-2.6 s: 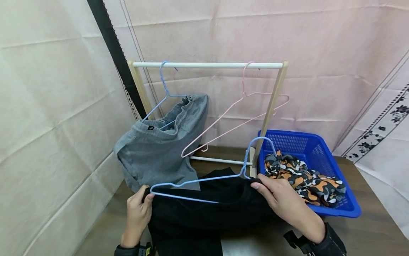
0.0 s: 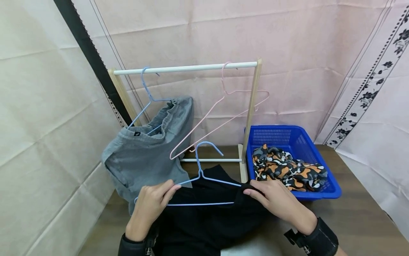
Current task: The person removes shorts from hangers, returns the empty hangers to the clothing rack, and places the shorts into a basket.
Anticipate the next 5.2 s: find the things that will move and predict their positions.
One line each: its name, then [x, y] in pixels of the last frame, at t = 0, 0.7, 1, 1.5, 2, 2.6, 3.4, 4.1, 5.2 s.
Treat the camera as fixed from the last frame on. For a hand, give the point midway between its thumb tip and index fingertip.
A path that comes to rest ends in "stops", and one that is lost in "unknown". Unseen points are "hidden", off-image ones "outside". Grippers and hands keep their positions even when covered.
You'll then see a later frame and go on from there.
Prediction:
blue wire hanger: [200, 190] [185, 188] [180, 187] [186, 186] [186, 186] [185, 189] [185, 189] [182, 191] [178, 190]
left hand: [171, 193] [155, 192] [150, 192] [158, 193] [158, 194] [157, 196] [156, 197] [155, 199] [150, 199]
right hand: [247, 193] [263, 187] [252, 191] [235, 215] [246, 200] [260, 154] [253, 129] [252, 107] [250, 103]

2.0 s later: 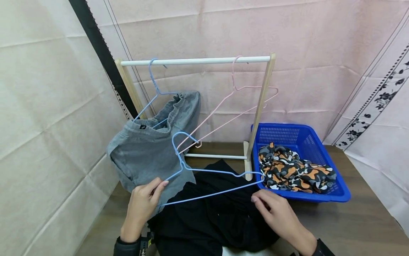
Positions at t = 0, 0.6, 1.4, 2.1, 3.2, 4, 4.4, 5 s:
blue wire hanger: [190, 183] [189, 185] [189, 185] [186, 187] [181, 185] [174, 169] [173, 161] [179, 133]
left hand: [162, 189] [161, 191] [160, 192] [159, 193] [154, 193] [147, 179] [152, 169] [156, 142]
right hand: [251, 199] [267, 153] [261, 127] [261, 104] [259, 100] stops

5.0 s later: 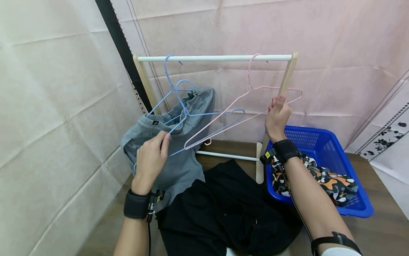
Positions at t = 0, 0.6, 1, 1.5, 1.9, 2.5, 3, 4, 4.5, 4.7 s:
blue wire hanger: [190, 131] [201, 117] [202, 110] [206, 103] [209, 101] [212, 105] [215, 107] stops
left hand: [168, 138] [179, 122] [180, 115] [184, 108] [188, 105] [192, 109] [192, 109] [173, 128] [176, 161] [182, 166]

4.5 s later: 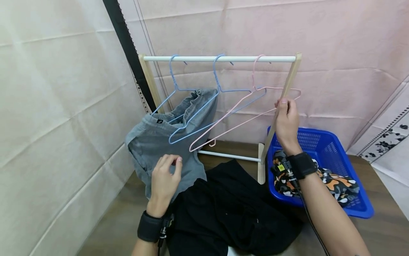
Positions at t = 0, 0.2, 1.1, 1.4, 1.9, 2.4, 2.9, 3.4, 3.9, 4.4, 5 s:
left hand: [179, 159] [185, 164] [198, 180] [197, 185] [195, 188] [197, 191] [199, 190] [208, 192] [229, 203] [231, 199] [235, 197]
right hand: [279, 100] [279, 100] [278, 122] [272, 143] [276, 161] [261, 185] [261, 204] [253, 205] [246, 203] [240, 201] [245, 200]

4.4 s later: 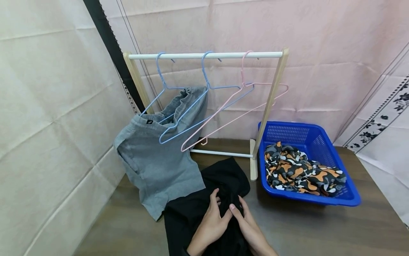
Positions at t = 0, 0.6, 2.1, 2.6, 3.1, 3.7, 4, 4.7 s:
black shorts: [217, 208] [219, 210] [222, 214] [221, 212] [221, 211] [235, 194] [251, 174] [282, 150]
left hand: [224, 197] [228, 194] [215, 194] [215, 194] [215, 193] [222, 173] [234, 153] [272, 123]
right hand: [233, 198] [238, 197] [334, 171] [356, 174] [350, 175] stops

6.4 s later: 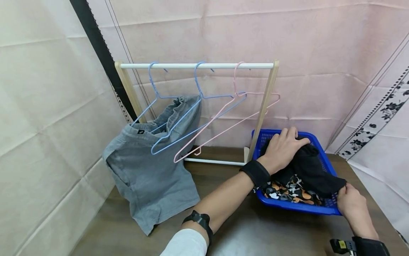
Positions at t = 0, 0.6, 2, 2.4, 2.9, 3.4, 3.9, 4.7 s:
black shorts: [305, 166] [305, 173] [296, 169] stops
left hand: [302, 142] [294, 166] [290, 175] [287, 178] [266, 180] [243, 180] [225, 179] [211, 178]
right hand: [345, 187] [344, 184] [344, 184] [344, 183] [346, 184] [347, 182] [302, 181] [262, 172]

